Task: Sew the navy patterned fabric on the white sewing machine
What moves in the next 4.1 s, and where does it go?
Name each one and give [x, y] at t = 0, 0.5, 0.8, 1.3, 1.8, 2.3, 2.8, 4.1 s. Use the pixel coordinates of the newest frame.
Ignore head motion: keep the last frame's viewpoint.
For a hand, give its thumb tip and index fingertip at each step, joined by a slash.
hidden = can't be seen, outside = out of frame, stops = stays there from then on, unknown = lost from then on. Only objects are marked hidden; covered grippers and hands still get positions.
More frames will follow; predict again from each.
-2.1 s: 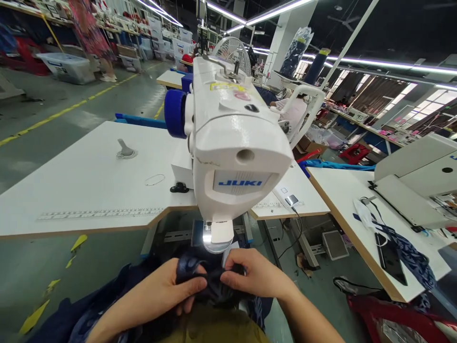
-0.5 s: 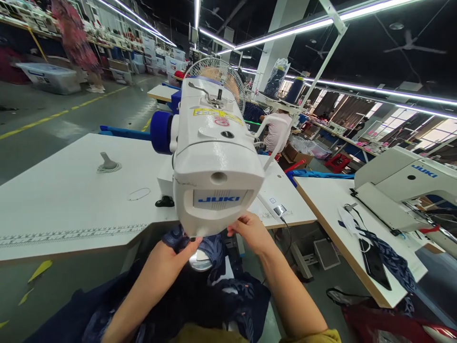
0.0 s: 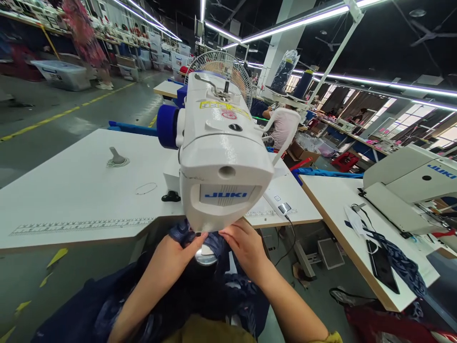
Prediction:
navy patterned fabric garment: [204, 284] [201, 284] [202, 284] [201, 284] [203, 281] [205, 281] [206, 281] [187, 288]
left hand: [207, 231]/[206, 226] [210, 231]/[206, 230] [209, 230]/[204, 233] [210, 231]/[206, 228] [210, 230]/[208, 221] [202, 226]/[204, 223] [201, 226]/[201, 229] [196, 230]/[196, 230]
right hand: [225, 233]/[217, 232] [222, 237]/[208, 232] [222, 237]/[210, 231] [221, 232]/[216, 235] [209, 232]/[210, 218] [227, 228]/[226, 226] [227, 229]/[227, 225] [225, 229]/[223, 224]

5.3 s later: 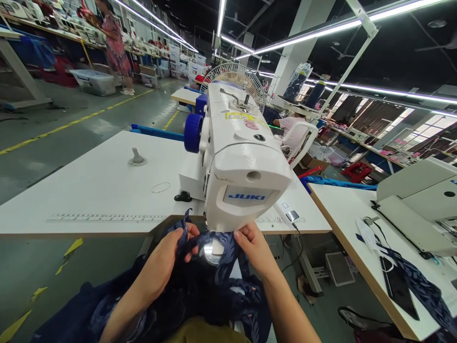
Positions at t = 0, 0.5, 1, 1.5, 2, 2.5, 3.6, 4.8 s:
navy patterned fabric garment: [204, 284] [203, 289] [202, 282] [212, 284] [221, 285] hidden [217, 285] [211, 286]
left hand: [183, 225]/[196, 235] [182, 235]/[194, 253] [227, 296]/[211, 334] [212, 239]/[202, 251] [214, 232]/[209, 230] unknown
right hand: [235, 232]/[236, 232] [247, 274]/[247, 264] [237, 287]/[223, 276] [232, 241]/[232, 236] unknown

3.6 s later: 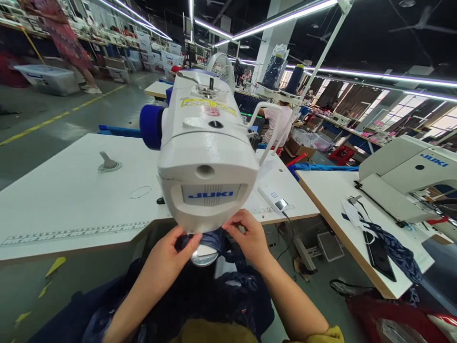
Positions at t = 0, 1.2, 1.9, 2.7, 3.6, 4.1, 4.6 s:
left hand: [201, 233]/[195, 235] [203, 232]/[198, 235] [199, 232]/[197, 238] [197, 226]/[196, 221] [194, 230]/[198, 219] [194, 230]/[198, 220] [195, 228]/[194, 223]
right hand: [224, 225]/[224, 226] [218, 237]/[208, 233] [206, 232]/[207, 217] [224, 229]/[221, 225] stops

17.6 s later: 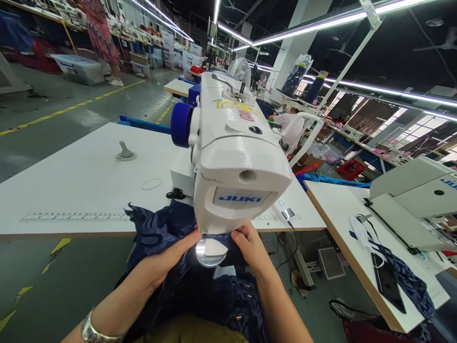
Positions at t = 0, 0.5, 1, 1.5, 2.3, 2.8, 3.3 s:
navy patterned fabric garment: [194, 281] [182, 279] [173, 285] [166, 288] [183, 298] [183, 296] [191, 293]
left hand: [204, 230]/[207, 225] [188, 231]/[192, 236] [167, 244]/[179, 234] [161, 250]/[173, 243] [180, 262]/[186, 267] [197, 279]/[199, 284] [187, 275]/[188, 274]
right hand: [232, 233]/[230, 228] [229, 233]/[227, 230] [226, 232]/[225, 228] [227, 234]/[225, 229] [262, 299]/[258, 305] [208, 279]/[205, 264] [232, 291]/[229, 292]

